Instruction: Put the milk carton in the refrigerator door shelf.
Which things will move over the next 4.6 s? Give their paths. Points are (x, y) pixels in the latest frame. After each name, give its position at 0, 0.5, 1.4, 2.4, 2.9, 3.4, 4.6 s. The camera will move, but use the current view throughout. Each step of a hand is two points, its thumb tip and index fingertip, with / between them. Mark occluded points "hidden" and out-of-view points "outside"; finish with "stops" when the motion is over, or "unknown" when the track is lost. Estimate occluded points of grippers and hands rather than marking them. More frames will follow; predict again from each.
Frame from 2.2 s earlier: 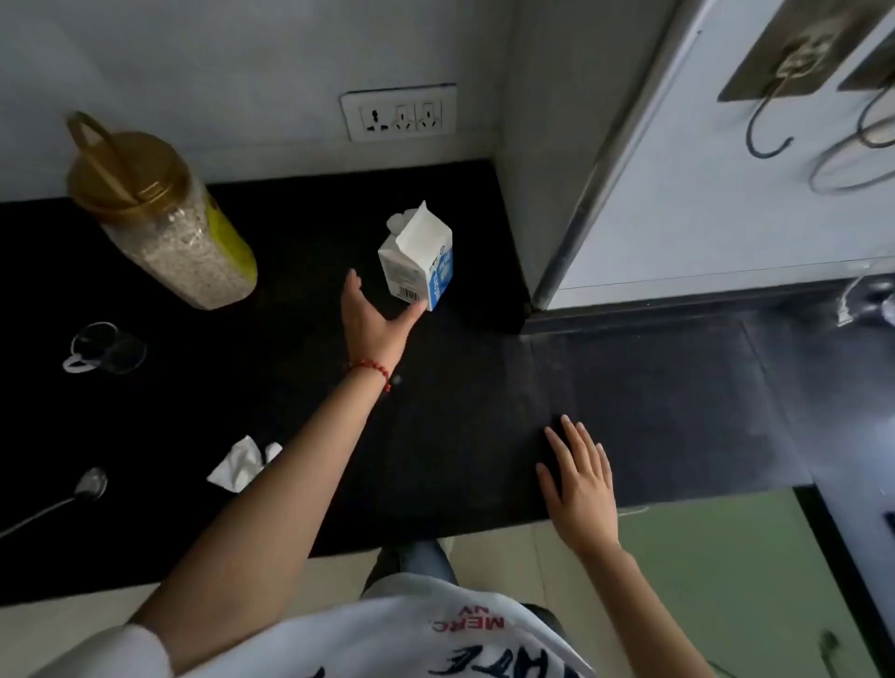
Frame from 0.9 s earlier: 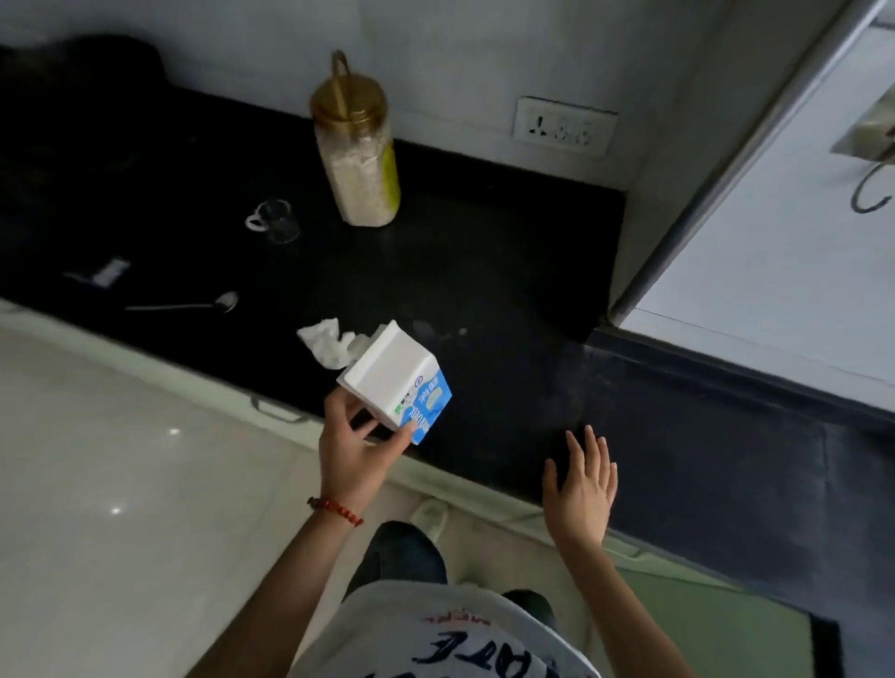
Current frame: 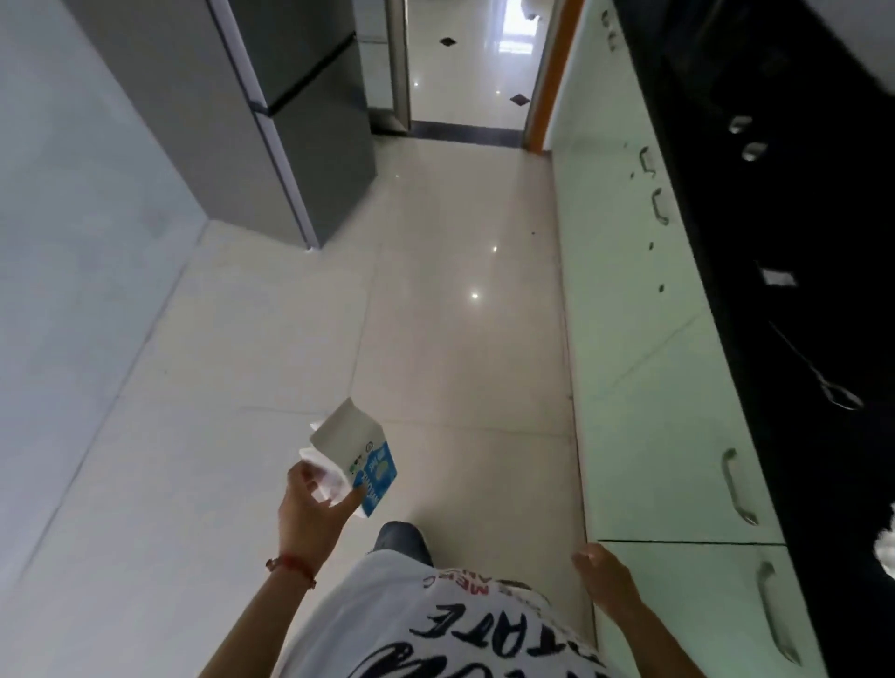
white and blue milk carton: (351, 456) (312, 274) (194, 113) outside outside outside outside
gray upper refrigerator door: (287, 42) (287, 42) (287, 42) outside outside outside outside
left hand: (363, 487)/(325, 466) (325, 299)/(291, 289) (211, 129)/(181, 131) (173, 6)/outside outside outside outside
right hand: (575, 546)/(581, 545) (497, 385)/(501, 392) (341, 145)/(341, 150) outside outside outside outside

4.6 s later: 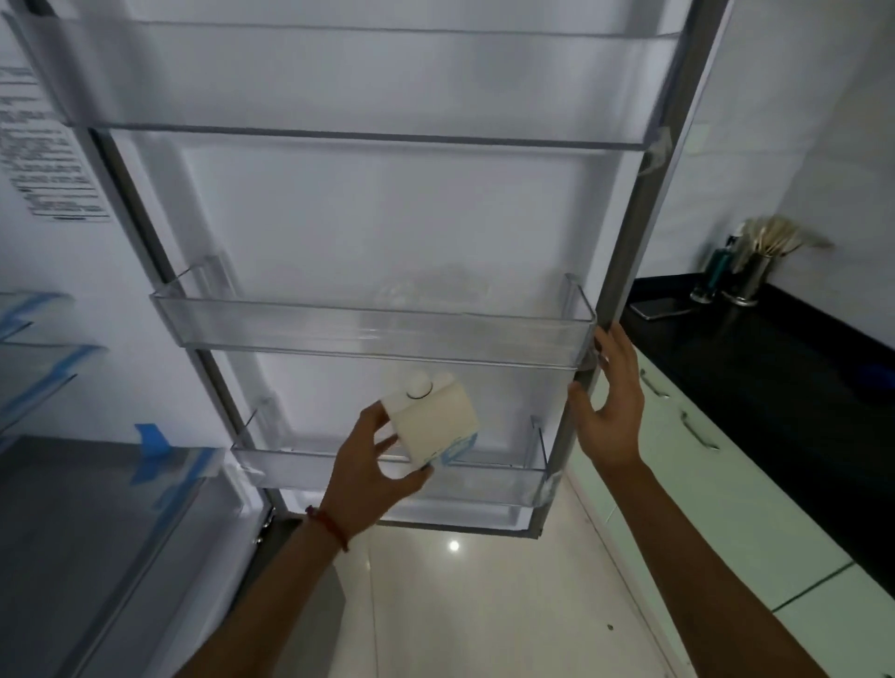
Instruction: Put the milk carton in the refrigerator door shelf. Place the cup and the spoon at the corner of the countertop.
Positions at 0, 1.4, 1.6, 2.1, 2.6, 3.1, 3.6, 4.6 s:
white and blue milk carton: (431, 417) (445, 450) (445, 450) (445, 450) (445, 450) (445, 450) hidden hidden
gray upper refrigerator door: (392, 252) (386, 263) (397, 279) (423, 350) (271, 498) outside outside outside
left hand: (435, 470)/(412, 397) (419, 466)/(409, 474) (401, 492)/(390, 484) (261, 646)/(261, 606) outside unknown
right hand: (574, 374)/(594, 325) (572, 369)/(592, 325) (627, 393)/(655, 350) (613, 523)/(578, 500) outside outside outside unknown

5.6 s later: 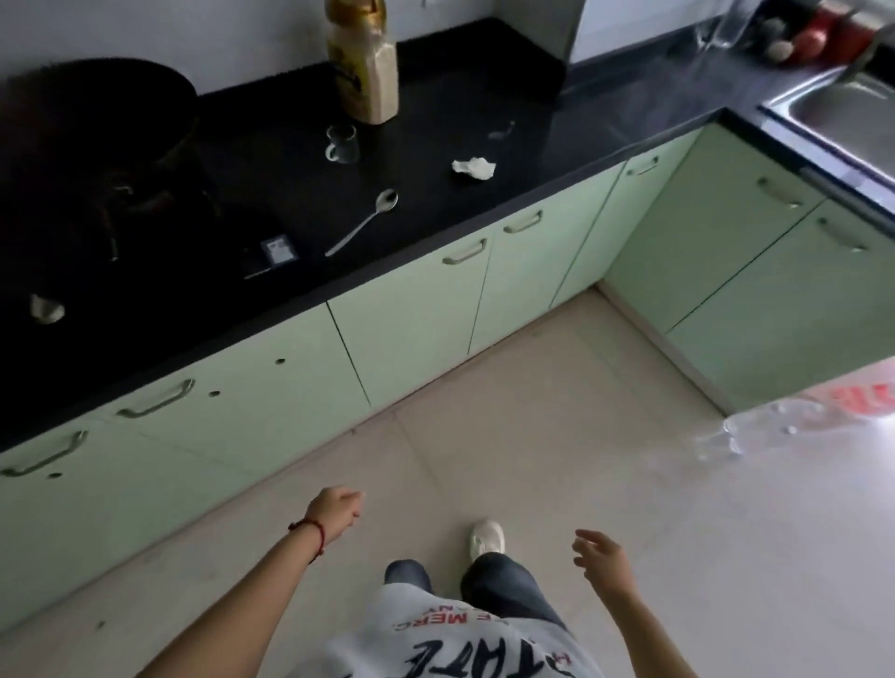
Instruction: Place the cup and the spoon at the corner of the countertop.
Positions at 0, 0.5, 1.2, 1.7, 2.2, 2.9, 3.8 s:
small clear glass cup: (343, 144) (343, 144) (343, 144) (343, 144) (343, 144) (343, 148) (325, 427)
long metal spoon: (364, 222) (364, 222) (364, 222) (363, 224) (405, 181) (407, 169) (342, 331)
left hand: (365, 494)/(361, 510) (416, 378)/(420, 384) (376, 312)/(383, 322) (368, 292)/(375, 286) (334, 146)/(330, 149) (337, 148)/(338, 158) (352, 434)/(358, 421)
right hand: (580, 548)/(576, 541) (579, 380)/(574, 382) (420, 184)/(416, 185) (386, 199)/(382, 201) (424, 155)/(418, 154) (426, 148)/(421, 141) (317, 288)/(313, 293)

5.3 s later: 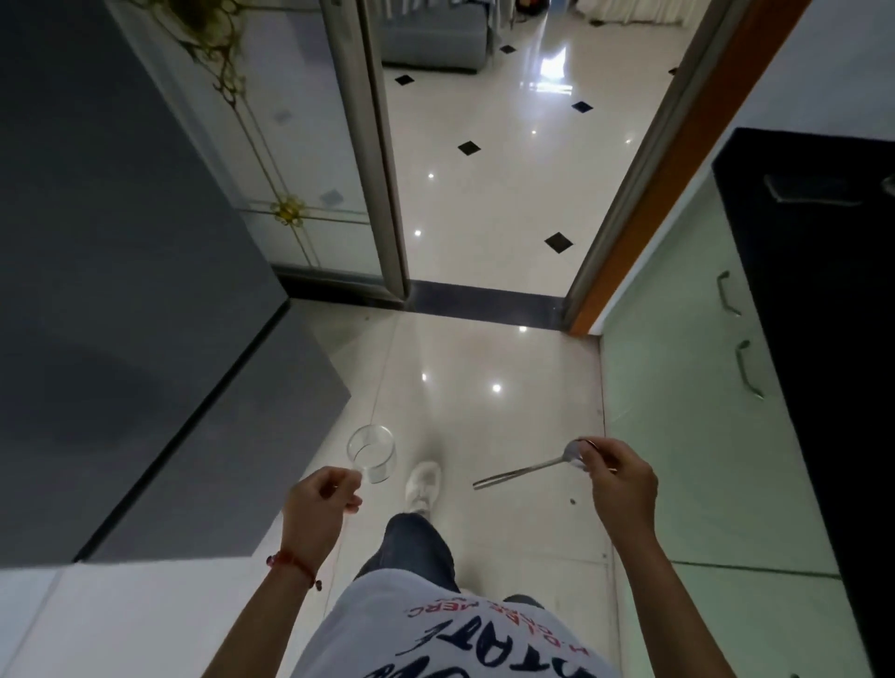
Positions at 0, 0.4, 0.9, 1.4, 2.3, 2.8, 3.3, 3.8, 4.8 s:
small clear glass cup: (372, 453) (457, 267) (656, 224) (802, 215) outside outside stops
long metal spoon: (531, 468) (567, 343) (716, 332) (849, 302) outside outside outside outside hidden
left hand: (358, 474)/(363, 486) (437, 283)/(439, 286) (634, 229)/(634, 234) (769, 217)/(769, 220) outside outside outside outside outside
right hand: (583, 446)/(578, 443) (617, 342)/(614, 335) (774, 350)/(768, 341) outside outside outside outside outside outside

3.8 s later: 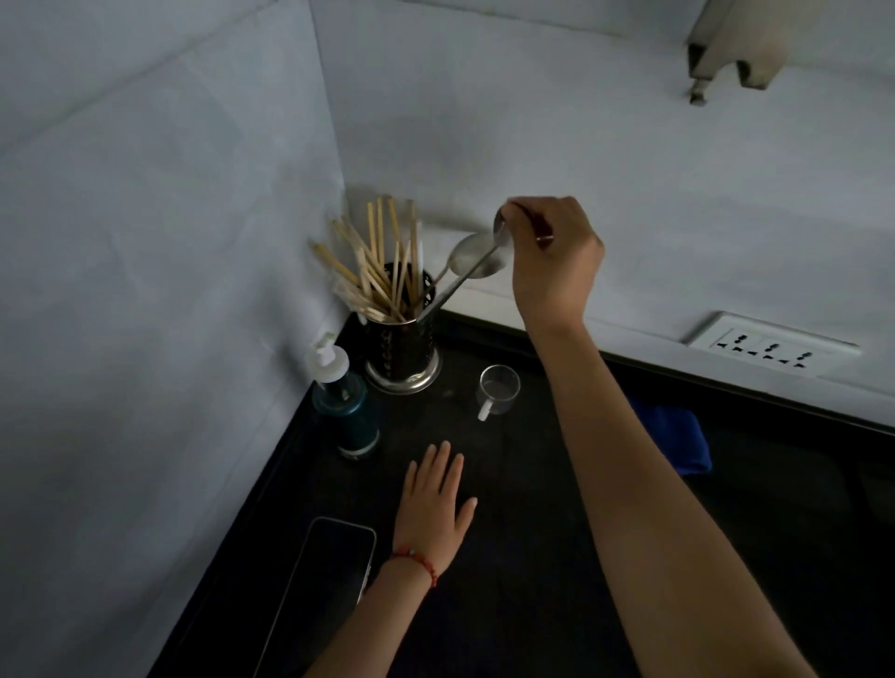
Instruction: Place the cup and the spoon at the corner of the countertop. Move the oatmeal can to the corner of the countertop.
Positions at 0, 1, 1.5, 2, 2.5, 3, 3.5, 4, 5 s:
left hand: (471, 492)/(458, 455) (472, 494)/(459, 455) (500, 534)/(496, 492) outside outside outside unknown
right hand: (516, 213)/(506, 214) (451, 323)/(456, 303) (692, 610)/(709, 582) outside unknown

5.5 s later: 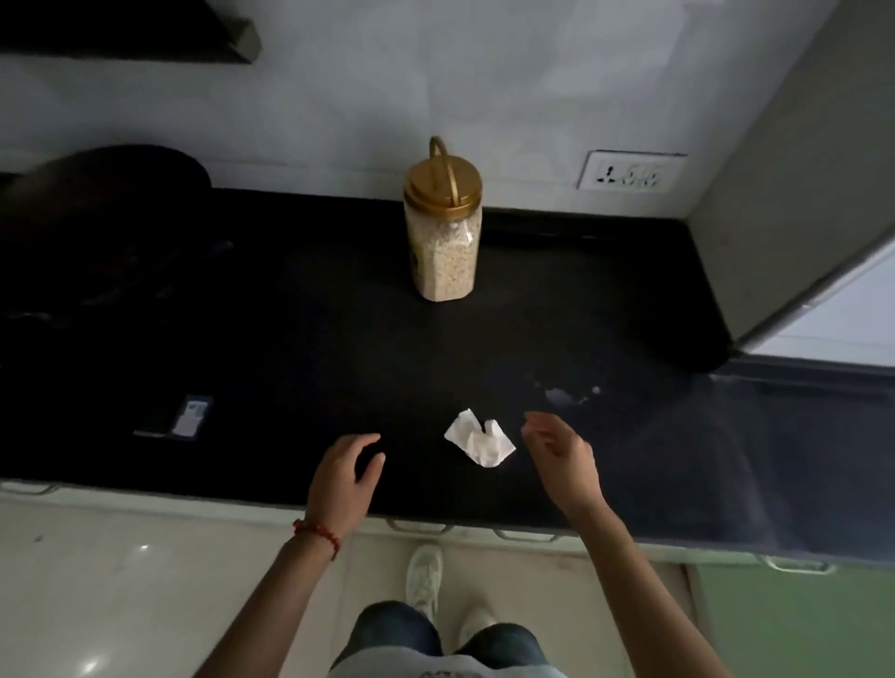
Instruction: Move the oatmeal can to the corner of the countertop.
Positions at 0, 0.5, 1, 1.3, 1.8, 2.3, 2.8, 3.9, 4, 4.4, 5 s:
oatmeal jar with gold lid: (443, 231) (443, 231) (450, 228) (462, 221) (466, 227) (466, 235) (441, 278) outside outside outside outside
left hand: (380, 453)/(379, 435) (387, 237)/(387, 232) (402, 197)/(416, 199) (409, 210)/(417, 206) (416, 203)/(436, 210) (446, 270)/(441, 221) (432, 277)/(426, 272) outside outside outside outside
right hand: (529, 427)/(525, 414) (456, 286)/(479, 267) (422, 271)/(473, 248) (452, 244)/(493, 223) (451, 251)/(499, 214) (457, 262)/(489, 221) (451, 261)/(468, 248) outside outside outside outside

